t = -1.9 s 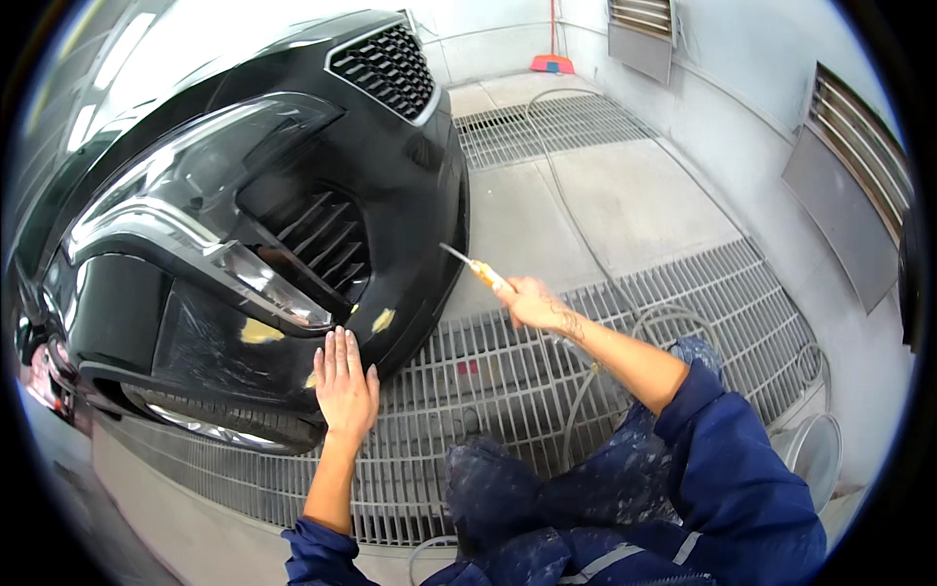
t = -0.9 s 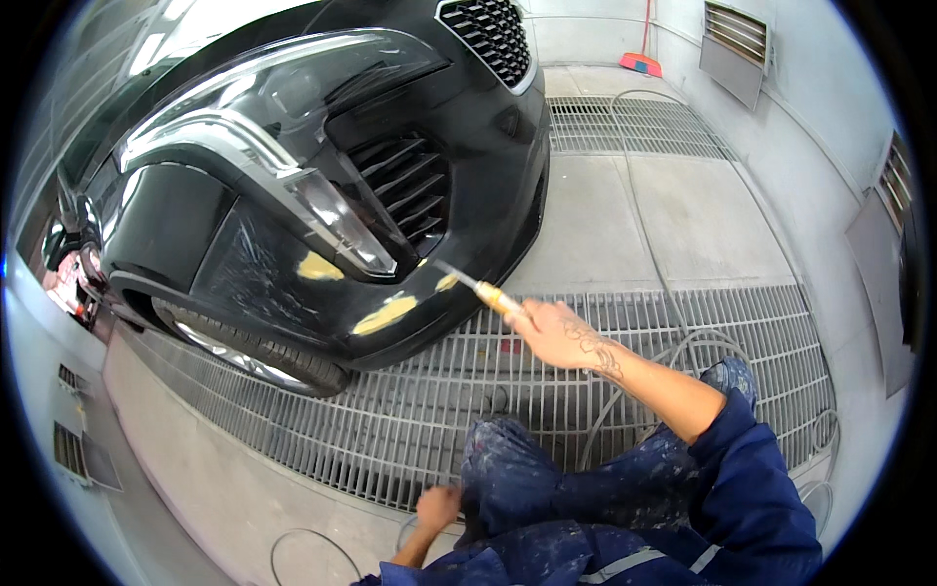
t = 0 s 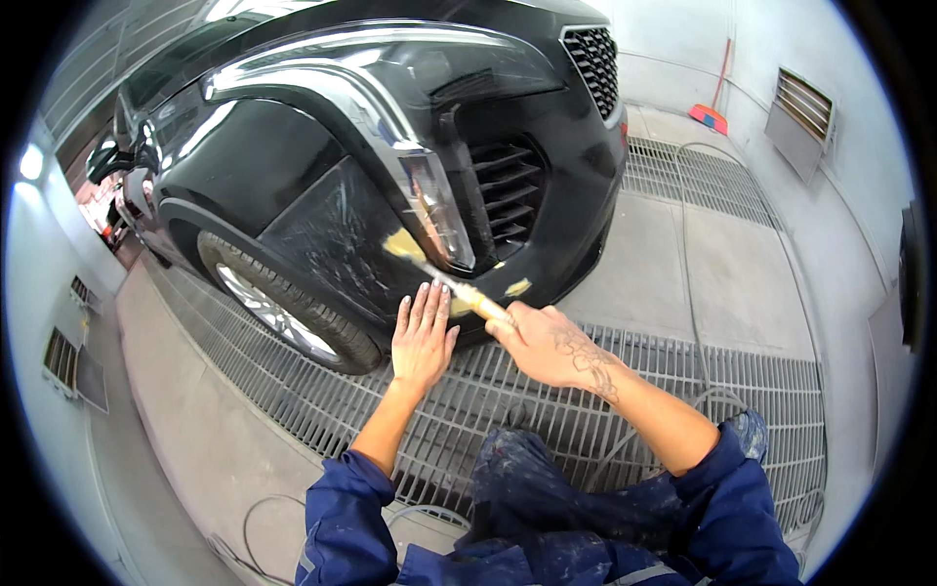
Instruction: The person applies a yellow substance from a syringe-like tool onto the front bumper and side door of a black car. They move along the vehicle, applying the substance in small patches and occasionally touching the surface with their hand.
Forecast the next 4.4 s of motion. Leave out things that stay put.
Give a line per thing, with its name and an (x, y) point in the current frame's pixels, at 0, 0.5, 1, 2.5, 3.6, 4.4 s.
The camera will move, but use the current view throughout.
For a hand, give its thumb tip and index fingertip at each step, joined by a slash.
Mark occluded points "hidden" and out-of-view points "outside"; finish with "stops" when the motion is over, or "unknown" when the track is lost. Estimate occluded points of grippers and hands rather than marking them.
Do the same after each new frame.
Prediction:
yellow air blow gun with metal nozzle: (473, 299) (491, 242) (452, 288) (375, 256) (416, 244) (442, 229)
left hand: (457, 330)/(445, 291) (366, 161)/(324, 121) (273, 195)/(240, 169) (226, 216)/(202, 220) (290, 198)/(246, 179) (318, 179)/(298, 180)
right hand: (493, 327)/(517, 334) (507, 272)/(526, 293) (476, 312)/(503, 326) (388, 277)/(424, 291) (433, 267)/(468, 287) (461, 258)/(490, 284)

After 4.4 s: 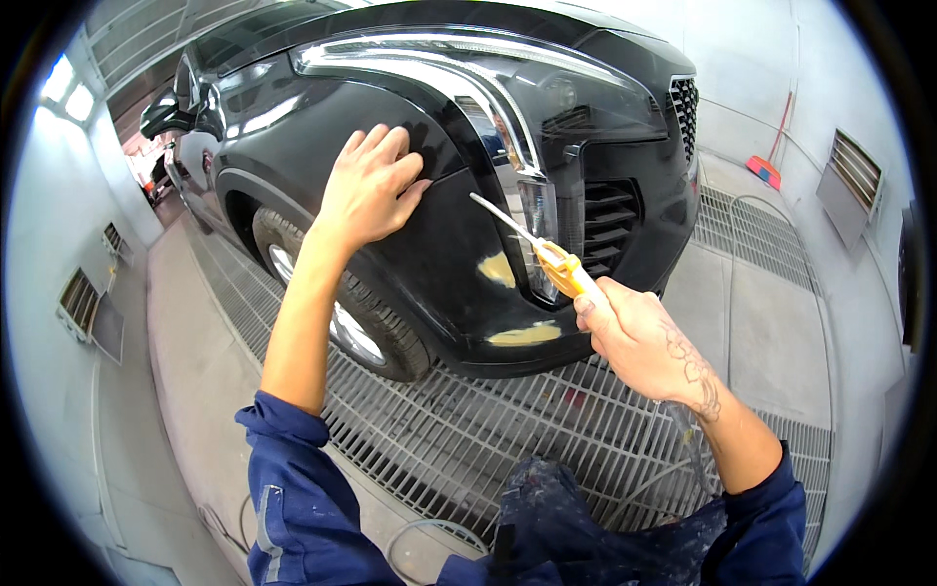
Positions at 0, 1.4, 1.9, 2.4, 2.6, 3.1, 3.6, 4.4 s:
yellow air blow gun with metal nozzle: (556, 264) (556, 275) (560, 268) (549, 282) (551, 296) (543, 316) (553, 306) (550, 297)
left hand: (419, 183)/(400, 181) (407, 194)/(389, 195) (340, 228)/(320, 231) (403, 195)/(381, 194) (404, 196)/(382, 196) (418, 191)/(394, 194) (396, 200)/(372, 206) (411, 190)/(386, 196)
right hand: (575, 297)/(591, 325) (572, 306)/(592, 328) (580, 302)/(597, 325) (571, 316)/(593, 331) (570, 335)/(594, 342) (557, 358)/(571, 346) (566, 340)/(576, 343) (566, 330)/(573, 335)

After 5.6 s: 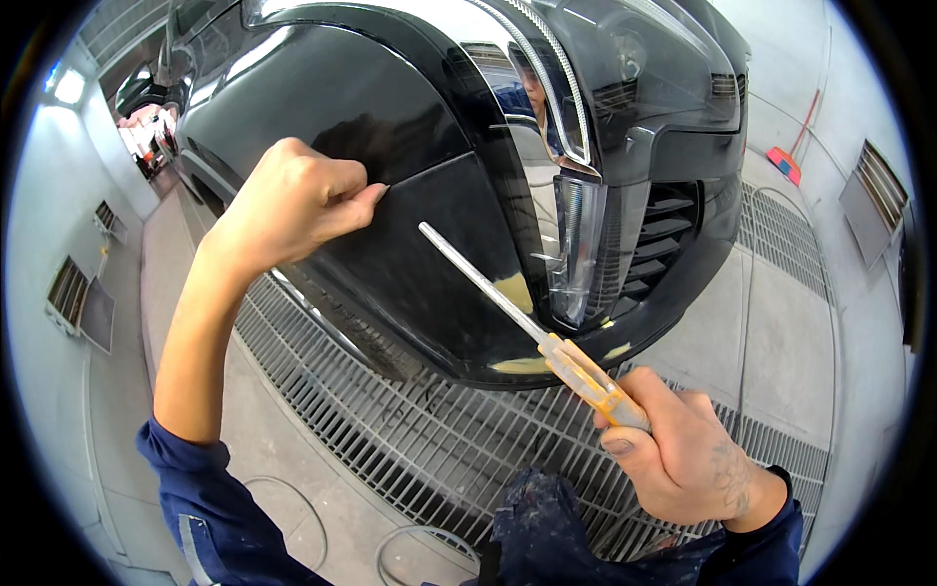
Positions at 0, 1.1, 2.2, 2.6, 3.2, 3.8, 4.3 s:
yellow air blow gun with metal nozzle: (578, 371) (543, 307) (606, 310) (620, 283) (598, 314) (582, 323) (528, 344)
left hand: (372, 189)/(328, 202) (380, 189)/(331, 202) (445, 152)/(387, 156) (341, 208)/(301, 219) (399, 177)/(349, 189) (328, 270)/(310, 240) (324, 257)/(307, 230)
right hand: (597, 437)/(606, 419) (563, 385)/(602, 382) (621, 382)/(649, 377) (631, 358)/(655, 364) (614, 377)/(646, 382) (605, 398)/(627, 390) (550, 408)/(582, 401)

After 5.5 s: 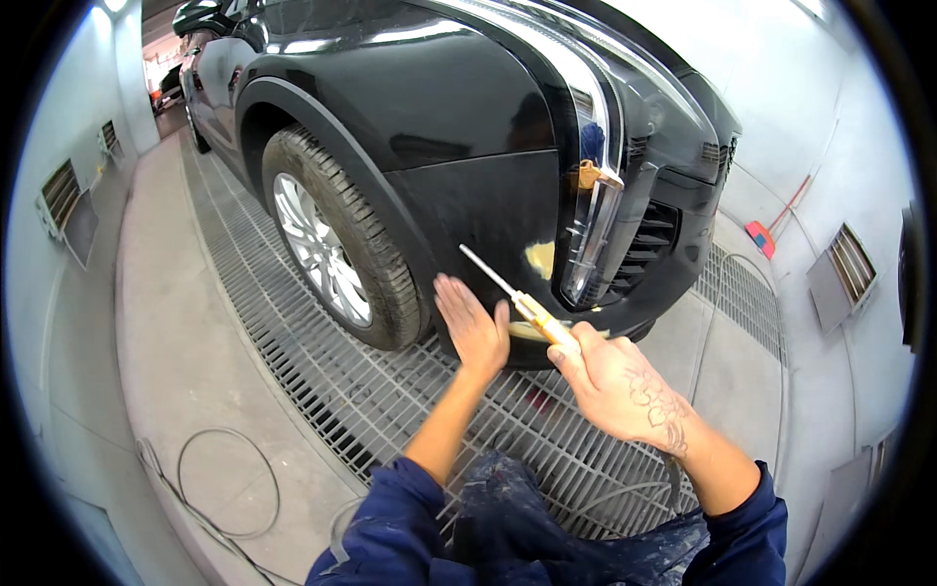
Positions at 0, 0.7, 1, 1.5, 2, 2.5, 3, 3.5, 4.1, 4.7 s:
yellow air blow gun with metal nozzle: (539, 318) (557, 376) (547, 385) (512, 375) (512, 392) (594, 421) (537, 408) (523, 398) (576, 425) (643, 387)
left hand: (502, 300)/(454, 274) (476, 306)/(458, 270) (473, 311)/(437, 284) (443, 330)/(411, 306) (419, 336)/(392, 342) (459, 329)/(426, 329) (430, 447)/(423, 447) (452, 373)/(420, 349) (512, 359)/(472, 343) (544, 379)/(573, 359)
right hand: (557, 353)/(584, 360) (567, 404)/(586, 408) (557, 409)/(573, 414) (519, 402)/(540, 412) (523, 419)/(543, 422) (598, 447)/(616, 447) (543, 430)/(558, 433) (528, 417)/(541, 420) (582, 446)/(596, 446) (643, 410)/(647, 417)

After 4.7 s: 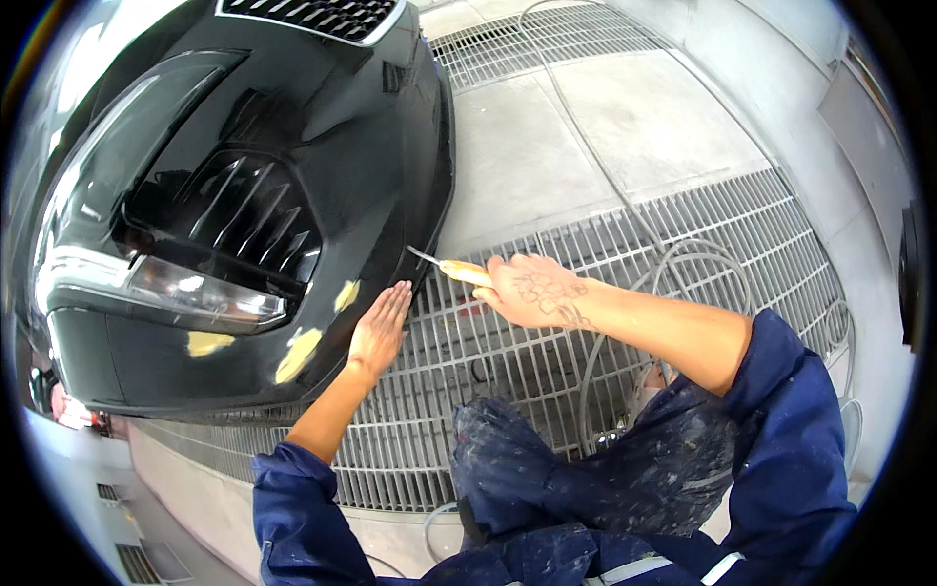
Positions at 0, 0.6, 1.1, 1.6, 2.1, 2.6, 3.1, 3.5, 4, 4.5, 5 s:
yellow air blow gun with metal nozzle: (461, 271) (485, 218) (464, 260) (463, 251) (444, 293) (449, 288) (433, 309) (447, 246) (464, 210) (470, 229) (475, 207)
left hand: (406, 332)/(407, 291) (397, 243)/(408, 196) (369, 341)/(389, 298) (398, 291)/(398, 242) (344, 405)/(357, 367) (375, 359)/(391, 313) (392, 437)/(382, 405) (382, 336)/(384, 291) (392, 234)/(399, 181) (405, 263)/(405, 214) (361, 170)/(366, 116)
right hand: (483, 296)/(507, 286) (513, 240)/(523, 237) (495, 281)/(502, 276) (496, 274)/(495, 271) (478, 315)/(485, 307) (485, 309)/(494, 302) (465, 330)/(477, 316) (471, 272)/(491, 267) (480, 236)/(500, 235) (489, 255)/(510, 254) (492, 233)/(510, 232)

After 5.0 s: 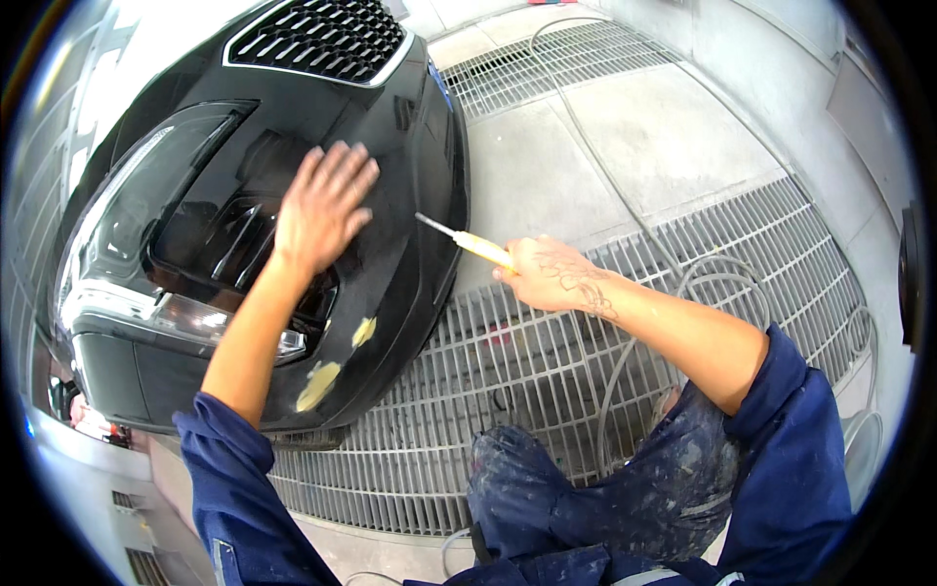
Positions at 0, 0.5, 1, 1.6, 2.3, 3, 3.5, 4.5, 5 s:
yellow air blow gun with metal nozzle: (480, 248) (452, 223) (506, 191) (457, 203) (371, 178) (304, 234) (363, 151) (361, 278) (405, 316)
left hand: (370, 214)/(372, 162) (380, 281)/(382, 226) (414, 127)/(392, 88) (352, 156)/(340, 112) (280, 109)/(259, 62) (343, 231)/(334, 176) (255, 171)/(242, 115) (200, 255)/(166, 196) (280, 299)/(256, 242)
right hand: (497, 273)/(516, 270) (469, 254)/(489, 255) (515, 220)/(534, 228) (468, 233)/(491, 236) (388, 217)/(419, 218) (339, 273)/(376, 260) (384, 188)/(416, 191) (396, 300)/(424, 284) (445, 327)/(463, 319)

